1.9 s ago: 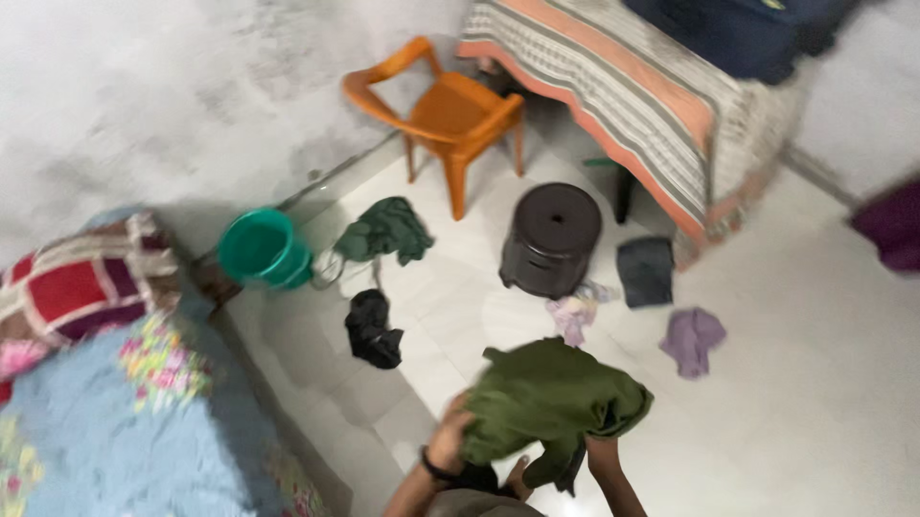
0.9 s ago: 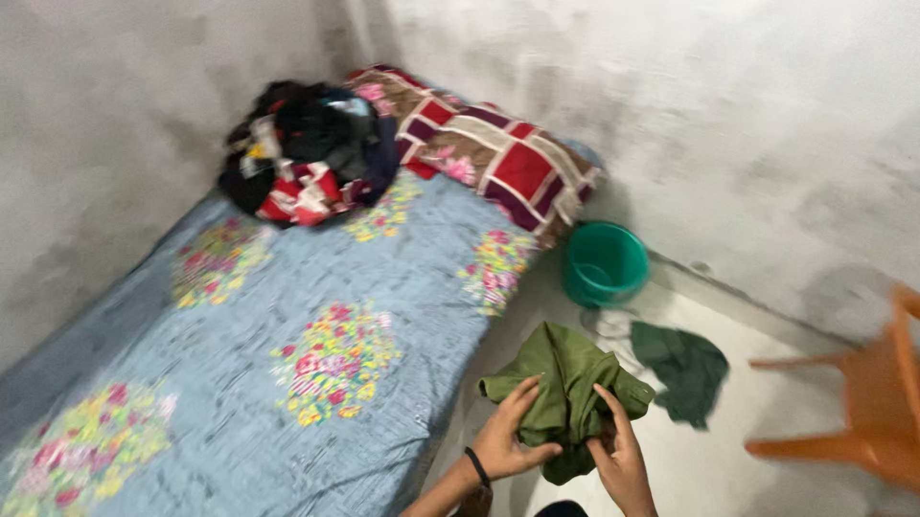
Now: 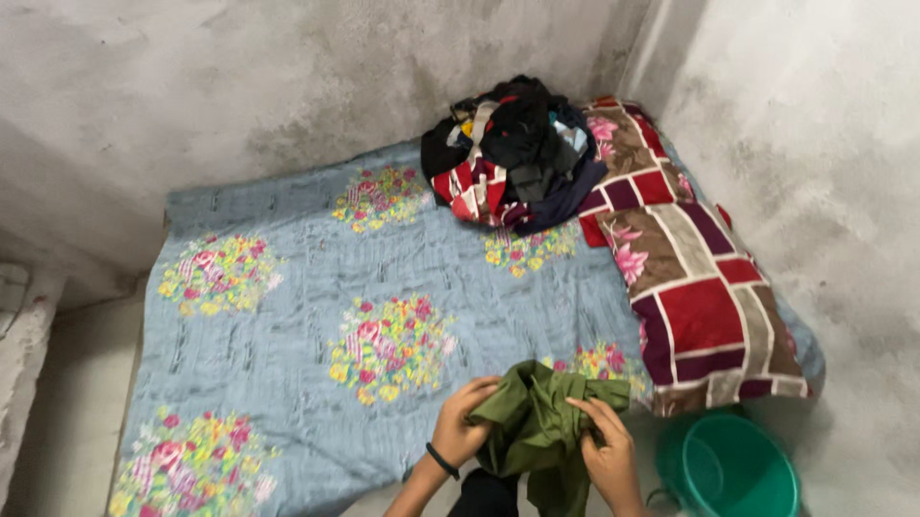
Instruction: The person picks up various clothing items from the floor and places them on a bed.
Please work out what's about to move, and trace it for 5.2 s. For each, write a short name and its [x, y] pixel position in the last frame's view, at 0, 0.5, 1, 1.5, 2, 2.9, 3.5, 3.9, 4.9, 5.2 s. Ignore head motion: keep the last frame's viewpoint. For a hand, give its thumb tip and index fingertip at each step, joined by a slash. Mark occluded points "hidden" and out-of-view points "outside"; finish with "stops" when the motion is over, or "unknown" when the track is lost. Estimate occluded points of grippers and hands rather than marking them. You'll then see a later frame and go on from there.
olive green garment: [543, 424] [554, 174] [515, 170] stops
left hand: [485, 420]/[497, 387] [517, 141]/[506, 97] [503, 310]/[484, 280] [563, 465]/[587, 430] outside outside outside outside outside outside
right hand: [588, 435]/[576, 400] [576, 127]/[585, 81] [577, 333]/[589, 302] [660, 501]/[695, 480] outside outside outside outside outside outside

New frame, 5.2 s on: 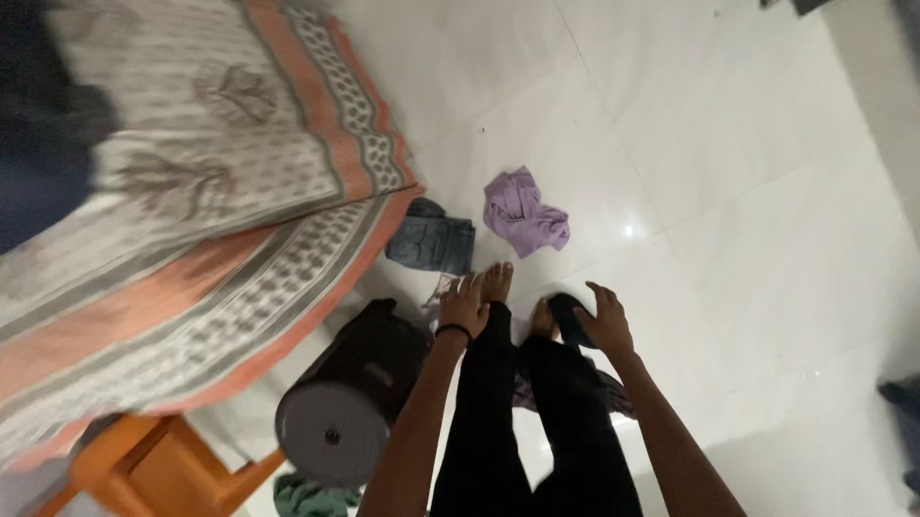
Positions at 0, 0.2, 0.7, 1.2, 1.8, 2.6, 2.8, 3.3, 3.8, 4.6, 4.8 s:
lilac garment: [523, 214] [523, 214] [515, 225] [562, 322] [687, 394] outside outside outside outside outside outside
left hand: [486, 306]/[479, 274] [499, 276]/[496, 248] [489, 280]/[486, 256] [520, 331]/[531, 288] [628, 373]/[650, 349] outside outside outside outside outside outside
right hand: [576, 313]/[589, 284] [551, 289]/[561, 258] [518, 261]/[521, 252] [587, 356]/[583, 341] [750, 490]/[773, 457] outside outside outside outside outside outside

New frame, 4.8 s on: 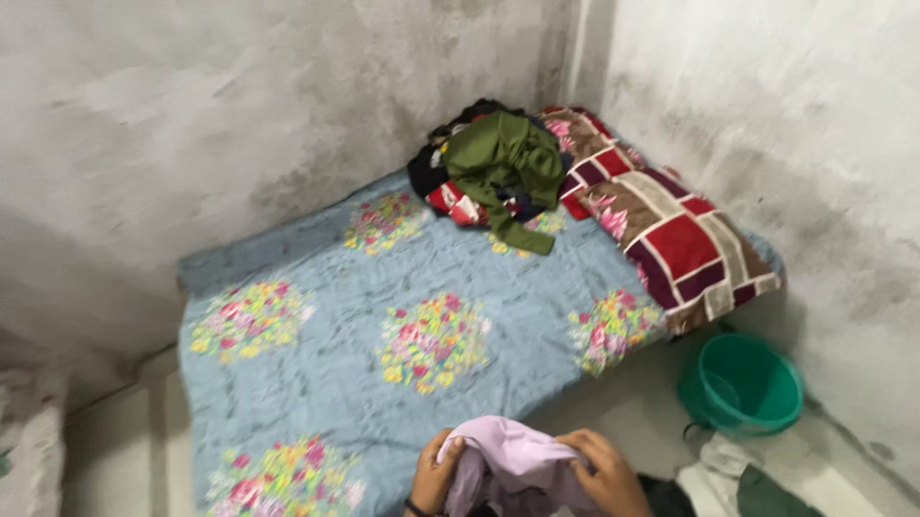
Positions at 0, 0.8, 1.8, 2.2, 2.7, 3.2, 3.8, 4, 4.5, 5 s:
lilac garment: [510, 461] [542, 270] [519, 174] stops
left hand: [461, 443]/[467, 442] [501, 216]/[495, 212] [527, 287]/[517, 282] [530, 324]/[525, 318] [557, 379]/[553, 377] [607, 510]/[607, 501] outside outside outside/[588, 499] outside
right hand: [574, 463]/[563, 444] [581, 222]/[579, 210] [567, 262]/[570, 253] [559, 340]/[561, 336] [617, 420]/[615, 417] outside outside outside outside outside

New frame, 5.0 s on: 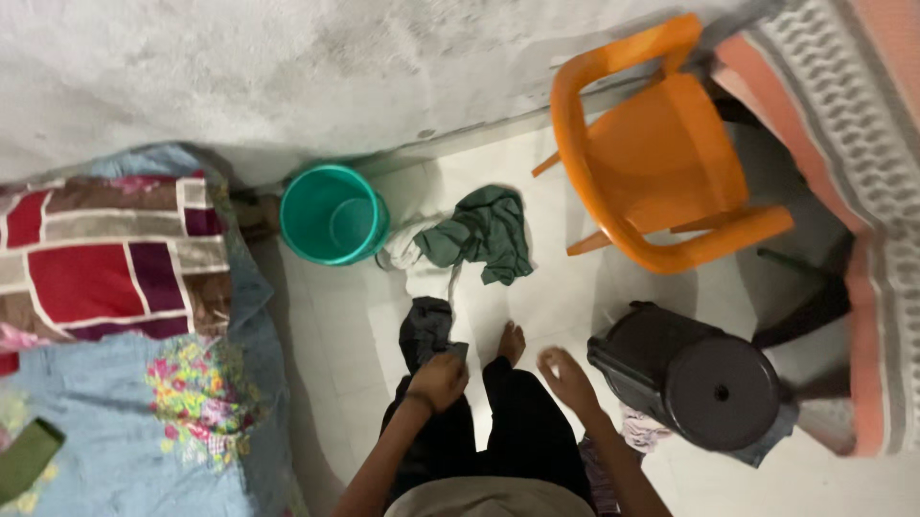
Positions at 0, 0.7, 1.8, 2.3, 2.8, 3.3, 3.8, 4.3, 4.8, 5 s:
dark sage green shirt: [482, 234] [482, 234] [492, 268] [463, 319] [360, 424] [240, 516] outside outside outside outside
left hand: [466, 374]/[458, 371] [459, 278]/[462, 243] [455, 292]/[457, 268] [420, 377]/[395, 356] outside outside outside outside outside outside
right hand: [540, 363]/[542, 355] [503, 296]/[512, 261] [520, 292]/[522, 268] [515, 315]/[501, 284] [418, 386]/[374, 365] [293, 460]/[242, 460] outside outside outside outside

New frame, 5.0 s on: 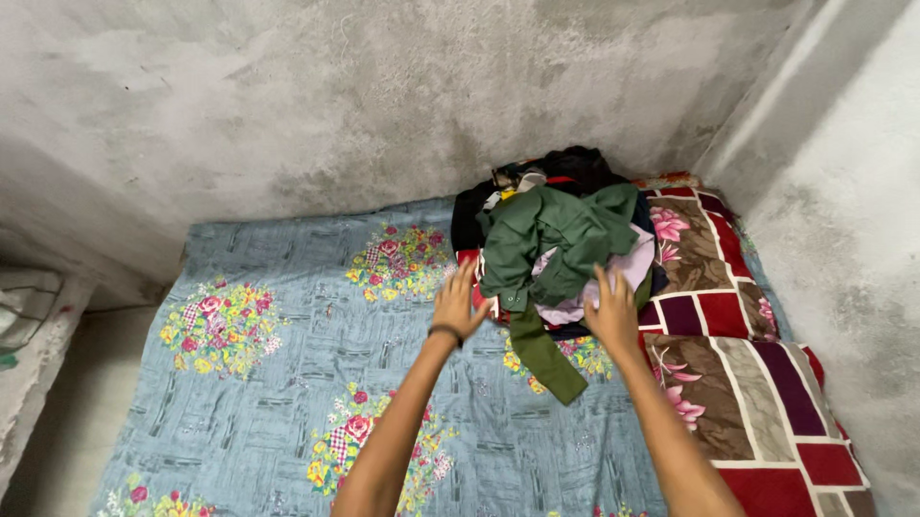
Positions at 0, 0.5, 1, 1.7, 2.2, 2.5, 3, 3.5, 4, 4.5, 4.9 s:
left hand: [492, 304]/[471, 264] [450, 434]/[430, 395] outside/[459, 484] outside outside outside outside outside outside outside outside
right hand: [587, 301]/[599, 266] [555, 448]/[579, 416] outside outside outside outside outside outside outside outside outside

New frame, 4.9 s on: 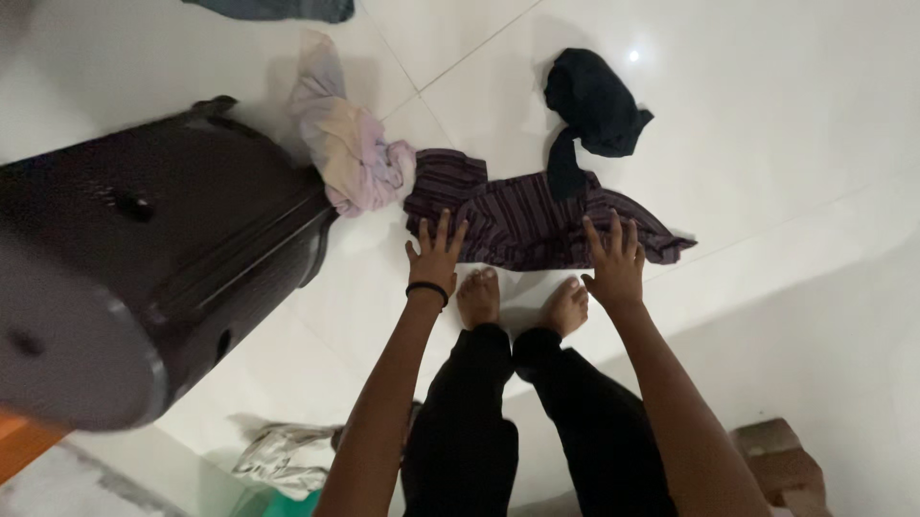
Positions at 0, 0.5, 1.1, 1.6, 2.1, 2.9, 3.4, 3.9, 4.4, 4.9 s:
maroon striped garment: [529, 220] [536, 247] [521, 400] outside hidden hidden outside outside outside outside
left hand: [451, 273]/[462, 222] [473, 268]/[475, 249] [456, 478]/[446, 427] outside unknown
right hand: [583, 278]/[586, 218] [574, 274]/[570, 261] [601, 491]/[603, 460] outside unknown

